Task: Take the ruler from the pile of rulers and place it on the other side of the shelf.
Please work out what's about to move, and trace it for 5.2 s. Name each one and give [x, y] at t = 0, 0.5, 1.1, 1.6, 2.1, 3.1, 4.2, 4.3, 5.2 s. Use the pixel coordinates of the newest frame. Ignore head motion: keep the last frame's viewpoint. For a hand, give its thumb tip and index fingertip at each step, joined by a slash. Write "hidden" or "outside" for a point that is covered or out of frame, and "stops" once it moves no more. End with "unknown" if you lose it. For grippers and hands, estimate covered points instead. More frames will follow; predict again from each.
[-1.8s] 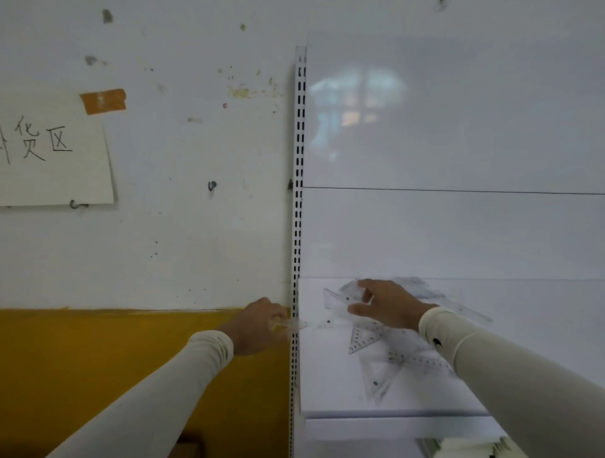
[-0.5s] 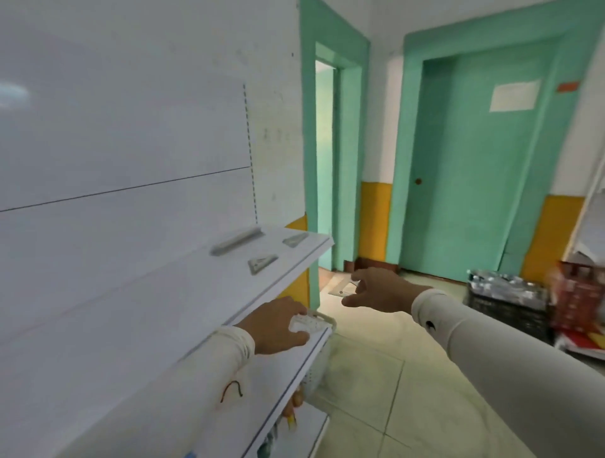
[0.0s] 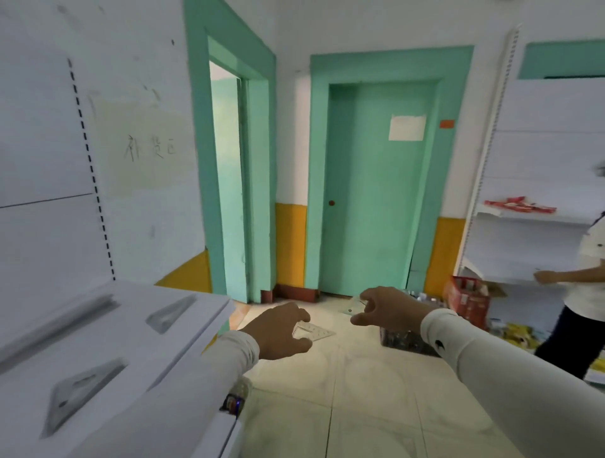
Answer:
clear triangle ruler with dark markings: [314, 331] [272, 267] [184, 275] [132, 324] [121, 346] [114, 355] [119, 362] [119, 362] hidden
clear narrow triangle ruler: [354, 306] [301, 260] [206, 268] [169, 307] [167, 314] [188, 298] hidden hidden hidden
left hand: [312, 339]/[311, 315] [273, 270]/[270, 257] [186, 281]/[165, 274] [133, 334]/[94, 330] [120, 354]/[82, 350] [110, 362]/[81, 352] [100, 394]/[53, 393] [80, 426]/[19, 436] unknown
right hand: [347, 319]/[360, 300] [300, 265]/[309, 263] [210, 274]/[207, 271] [170, 313]/[159, 306] [170, 318]/[144, 306] [182, 356]/[167, 365] [89, 350]/[59, 349] [55, 383]/[15, 385] unknown

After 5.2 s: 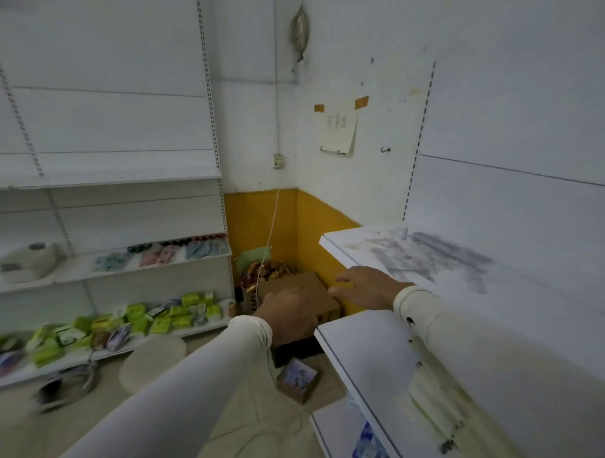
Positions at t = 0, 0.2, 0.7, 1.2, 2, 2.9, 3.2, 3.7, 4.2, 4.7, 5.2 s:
small clear triangle ruler: hidden hidden hidden hidden [397, 231] [382, 231] [377, 235] [373, 233] [371, 232] stops
left hand: [317, 317]/[311, 308] [289, 282]/[288, 276] [284, 231]/[283, 228] [340, 216]/[345, 212] [392, 229]/[406, 223] [386, 223]/[388, 220] [383, 221]/[388, 222] [366, 224]/[385, 231] [360, 229]/[381, 228] [355, 230]/[373, 227] [357, 229]/[376, 226]
right hand: [330, 288]/[338, 280] [302, 259]/[308, 258] [296, 212]/[299, 211] [360, 205]/[370, 207] [408, 234]/[427, 240] [411, 227]/[427, 232] [408, 229]/[422, 235] [401, 227]/[413, 234] [375, 233]/[391, 227] [370, 237]/[389, 234] [374, 233]/[388, 224]

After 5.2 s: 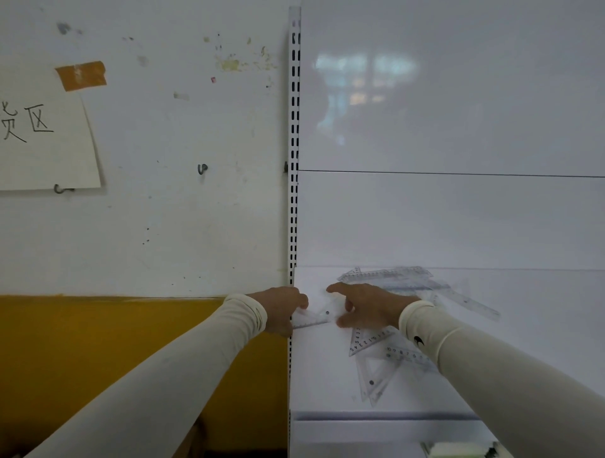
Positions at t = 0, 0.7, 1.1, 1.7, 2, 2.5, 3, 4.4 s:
small clear triangle ruler: [306, 319] [305, 310] [406, 323] outside outside outside outside outside
clear triangle ruler with a dot: [331, 310] [352, 298] [452, 289] outside outside hidden outside outside
left hand: [290, 329]/[305, 302] [298, 322]/[304, 297] [402, 337]/[406, 306] outside outside outside outside outside
right hand: [336, 320]/[327, 289] [347, 314]/[355, 289] [439, 297]/[449, 281] outside outside unknown

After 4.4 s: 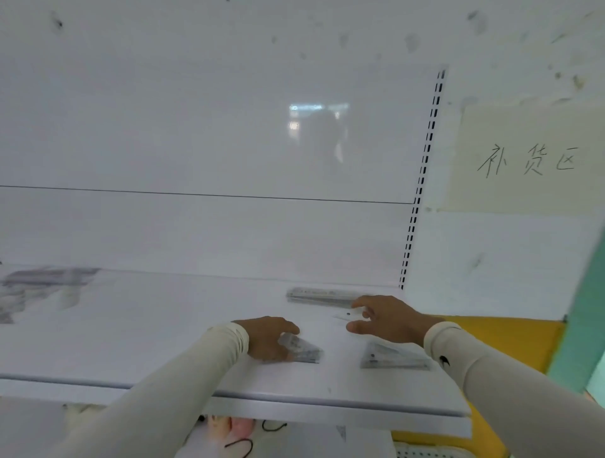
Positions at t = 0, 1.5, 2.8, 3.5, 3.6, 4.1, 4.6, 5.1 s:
clear triangle ruler with a dot: [350, 315] [279, 350] hidden hidden hidden hidden [281, 346] [281, 346]
clear straight ruler with dark numbers: hidden hidden hidden hidden hidden hidden [28, 266] [51, 266]
left hand: [294, 351]/[299, 324] [239, 349]/[233, 340] outside outside outside outside [2, 271]/[22, 265] [37, 272]/[50, 269]
right hand: [345, 324]/[350, 305] [272, 341]/[277, 318] outside outside outside outside [6, 281]/[42, 278] [38, 291]/[69, 288]

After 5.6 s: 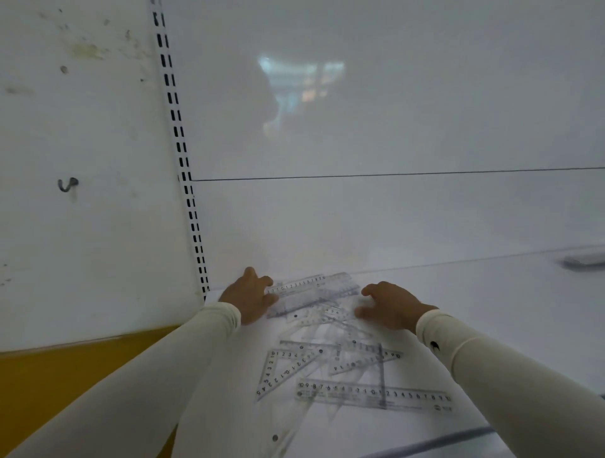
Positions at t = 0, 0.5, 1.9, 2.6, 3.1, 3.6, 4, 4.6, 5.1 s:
clear straight ruler with dark numbers: [295, 284] [262, 286] outside outside outside outside outside outside [587, 258]
clear straight ruler with faint markings: [326, 291] [317, 289] outside outside outside outside outside outside [604, 247]
left hand: [278, 292]/[270, 281] [246, 301]/[240, 284] outside outside outside outside/[604, 234] outside/[582, 247] [597, 252]/[566, 246] [578, 279]/[544, 268]
right hand: [352, 307]/[362, 290] [345, 288]/[351, 285] outside outside outside outside outside outside [600, 252]/[576, 244]

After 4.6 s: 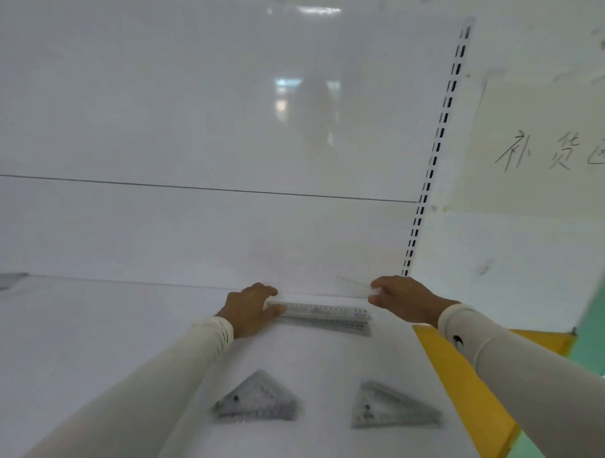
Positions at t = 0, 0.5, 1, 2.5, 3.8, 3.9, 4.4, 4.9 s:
clear straight ruler with dark numbers: [319, 311] [291, 309] hidden hidden hidden hidden hidden hidden
clear straight ruler with faint markings: [357, 286] [284, 298] [284, 310] hidden hidden hidden outside outside
left hand: [284, 303]/[277, 290] [228, 331]/[223, 311] [228, 330]/[223, 313] outside outside outside outside outside
right hand: [369, 295]/[371, 285] [297, 304]/[299, 290] [297, 319]/[298, 302] outside outside outside outside outside

